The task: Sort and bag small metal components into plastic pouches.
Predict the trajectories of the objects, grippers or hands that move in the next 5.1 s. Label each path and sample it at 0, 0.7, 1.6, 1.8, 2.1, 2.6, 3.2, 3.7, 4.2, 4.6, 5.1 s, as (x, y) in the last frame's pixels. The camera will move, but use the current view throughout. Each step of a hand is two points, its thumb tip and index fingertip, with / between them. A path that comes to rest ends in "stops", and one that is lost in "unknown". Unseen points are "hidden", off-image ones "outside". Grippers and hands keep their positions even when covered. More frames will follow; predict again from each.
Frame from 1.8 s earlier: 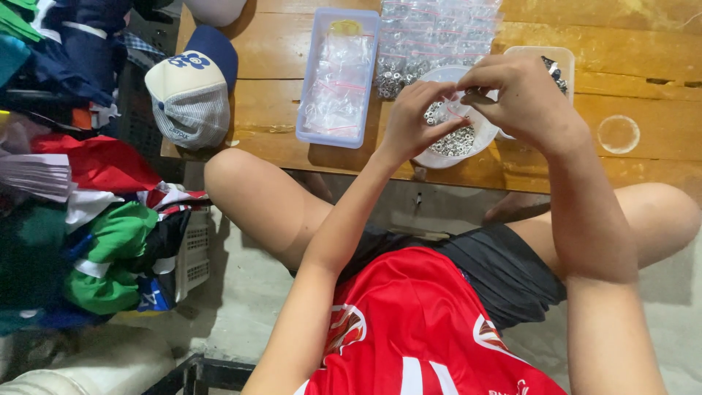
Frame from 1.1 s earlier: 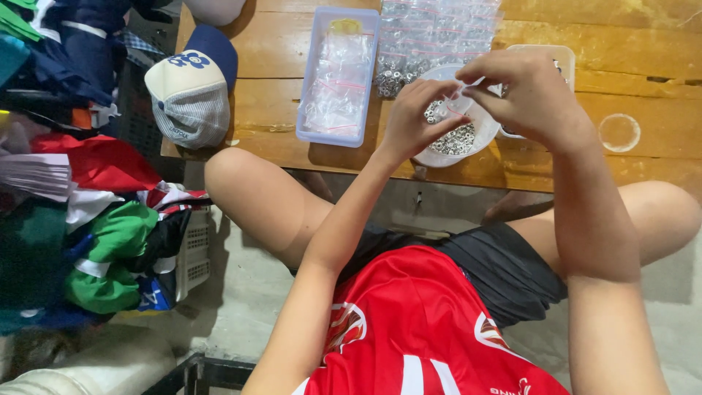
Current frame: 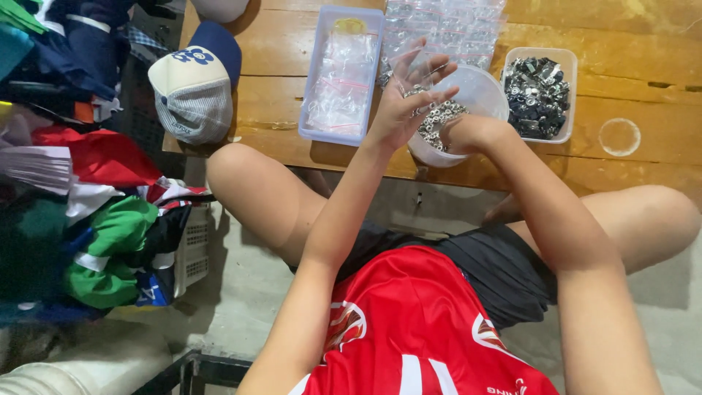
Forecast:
small clear zip pouch of metal rings: (416, 86) (421, 89) (437, 82) (445, 91) (446, 100) (451, 104) (449, 108) (449, 108) (440, 99) (420, 91) (425, 90)
left hand: (438, 93)/(425, 42) (416, 68)/(428, 40) (437, 86)/(448, 50) (459, 104)/(452, 58) (467, 114)/(457, 78) (473, 118)/(463, 87) (475, 118)/(465, 90) (474, 118)/(467, 88) (453, 99)/(459, 78) (394, 65)/(431, 42) (442, 95)/(449, 59)
right hand: (453, 147)/(448, 150) (445, 151)/(439, 156) (451, 119)/(441, 114) (461, 106)/(458, 101) (483, 88)/(481, 80) (475, 98)/(468, 85) (476, 96)/(466, 94) (471, 93)/(463, 91) (492, 79)/(475, 74) (431, 133)/(434, 130) (437, 147)/(433, 155)

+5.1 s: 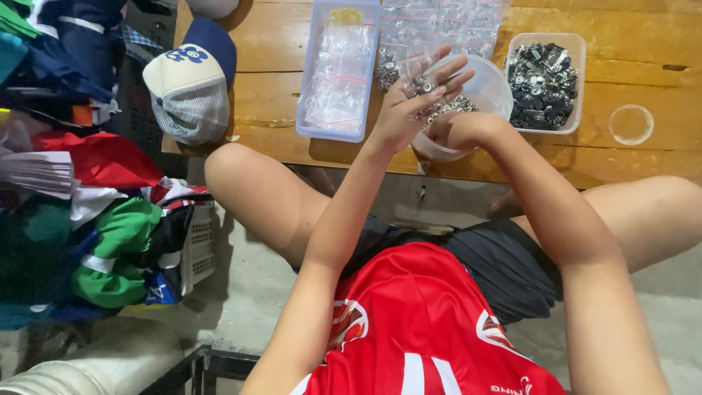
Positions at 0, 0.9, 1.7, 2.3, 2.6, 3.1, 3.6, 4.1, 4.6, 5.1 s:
small clear zip pouch of metal rings: (422, 84) (423, 91) (424, 90) (421, 92) (419, 92) (421, 90) (429, 89) (439, 97) (452, 103) (452, 104)
left hand: (440, 89)/(447, 51) (437, 84)/(448, 55) (434, 82)/(449, 60) (433, 84)/(450, 60) (429, 85)/(453, 62) (410, 78)/(448, 55) (421, 84)/(450, 52) (464, 112)/(456, 67) (474, 118)/(463, 80) (474, 116)/(463, 81)
right hand: (438, 141)/(434, 149) (437, 138)/(443, 144) (431, 132)/(445, 138) (432, 128)/(437, 119) (444, 119)/(443, 122) (450, 106)/(446, 111) (466, 102)/(459, 94) (488, 77)/(480, 69) (484, 95)/(472, 84) (480, 100)/(470, 90)

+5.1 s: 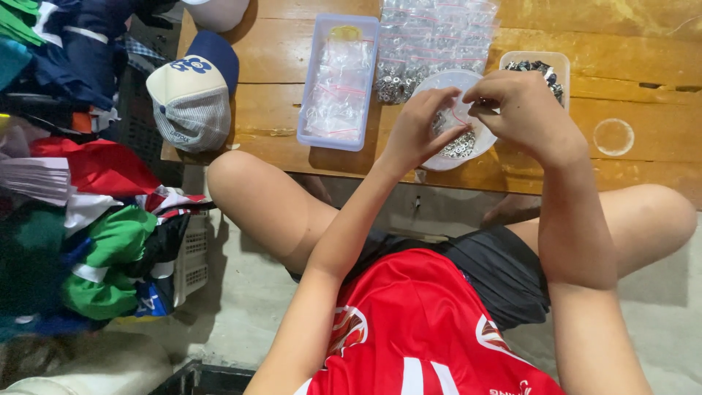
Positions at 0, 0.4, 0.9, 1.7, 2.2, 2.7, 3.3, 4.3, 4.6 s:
small clear zip pouch of metal rings: (449, 115) (449, 115) (447, 116) (409, 96) (402, 88) (411, 93) (414, 98) (415, 98) (423, 96)
left hand: (470, 127)/(459, 94) (471, 128)/(460, 93) (470, 127)/(459, 94) (386, 78)/(410, 50) (420, 95)/(403, 52) (428, 97)/(424, 63) (434, 101)/(426, 58) (424, 109)/(432, 65) (416, 105)/(434, 63)
right hand: (476, 112)/(466, 103) (478, 111)/(466, 101) (457, 111)/(451, 99) (439, 136)/(436, 132) (438, 145)/(428, 139) (437, 148)/(443, 148) (445, 151)/(449, 153) (432, 147)/(438, 145) (428, 137)/(425, 136)

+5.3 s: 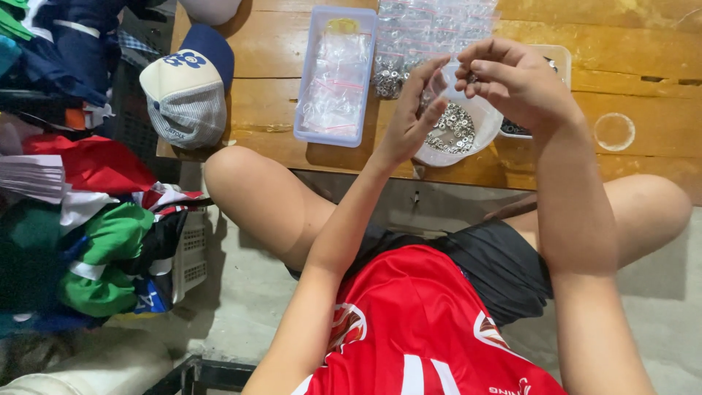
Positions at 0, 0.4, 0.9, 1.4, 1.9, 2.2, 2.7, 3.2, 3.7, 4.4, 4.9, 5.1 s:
small clear zip pouch of metal rings: (434, 92) (444, 104) (444, 106) (444, 105) (409, 99) (407, 98) (412, 100) (427, 100) (439, 103) stops
left hand: (444, 100)/(446, 59) (469, 111)/(457, 70) (470, 112)/(461, 70) (470, 113)/(460, 83) (392, 76)/(428, 53) (386, 71)/(425, 53) (400, 81)/(428, 57) (444, 107)/(437, 60) (458, 112)/(452, 75) (462, 114)/(454, 83) stops
right hand: (473, 69)/(462, 60) (499, 77)/(468, 66) (480, 86)/(451, 78) (473, 86)/(448, 70) (435, 109)/(429, 113) (431, 142)/(430, 148) (425, 144)/(431, 150) (424, 128)/(431, 127) (469, 77)/(462, 71) (457, 76)/(454, 67) (460, 77)/(454, 68) (466, 77)/(455, 71)

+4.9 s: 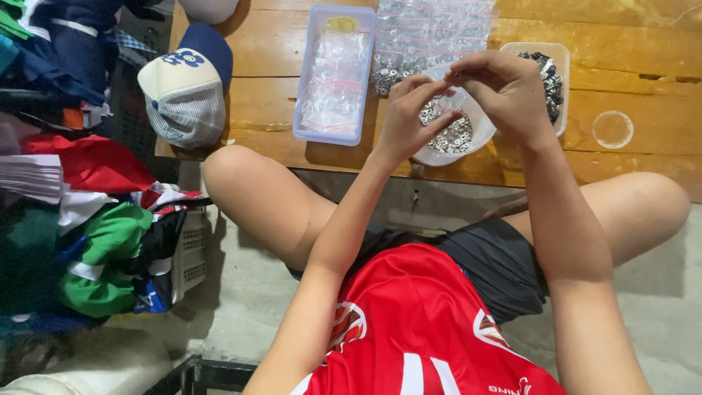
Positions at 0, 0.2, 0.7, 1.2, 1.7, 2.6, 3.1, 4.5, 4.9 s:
small clear zip pouch of metal rings: (439, 105) (440, 105) (433, 93) (433, 87) (432, 86) (414, 94) (412, 94) (434, 95) (432, 106)
left hand: (460, 116)/(453, 88) (460, 116)/(453, 86) (425, 87)/(425, 51) (437, 95)/(437, 65) (439, 97)/(436, 84) (410, 86)/(430, 59) (385, 80)/(433, 62) (444, 106)/(440, 71) (455, 114)/(448, 77)
right hand: (458, 79)/(451, 70) (463, 79)/(452, 73) (462, 92)/(449, 68) (428, 112)/(431, 102) (430, 118)/(424, 100) (438, 144)/(429, 147) (436, 148)/(431, 157) (449, 96)/(441, 93) (470, 74)/(472, 66)

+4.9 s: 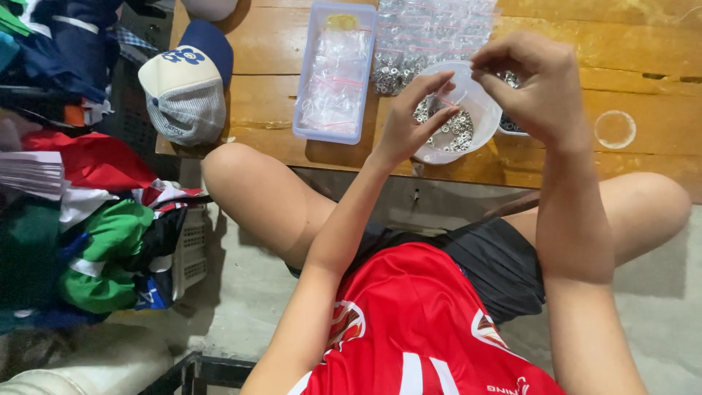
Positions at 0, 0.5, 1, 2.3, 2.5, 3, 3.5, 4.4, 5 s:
small clear zip pouch of metal rings: (434, 103) (436, 104) (420, 92) (444, 93) (449, 97) (449, 92) (448, 91) (447, 97) (442, 98)
left hand: (457, 112)/(451, 74) (457, 112)/(453, 74) (404, 78)/(425, 51) (453, 106)/(452, 91) (458, 112)/(458, 96) (451, 104)/(452, 89) (448, 103)/(447, 76) (445, 101)/(449, 75) (439, 96)/(445, 73)
right hand: (473, 71)/(475, 63) (461, 81)/(454, 69) (452, 107)/(451, 85) (470, 83)/(477, 67) (459, 90)/(460, 92) (467, 84)/(453, 99) (471, 80)/(454, 97) (474, 103)/(457, 110) (471, 127)/(443, 93)

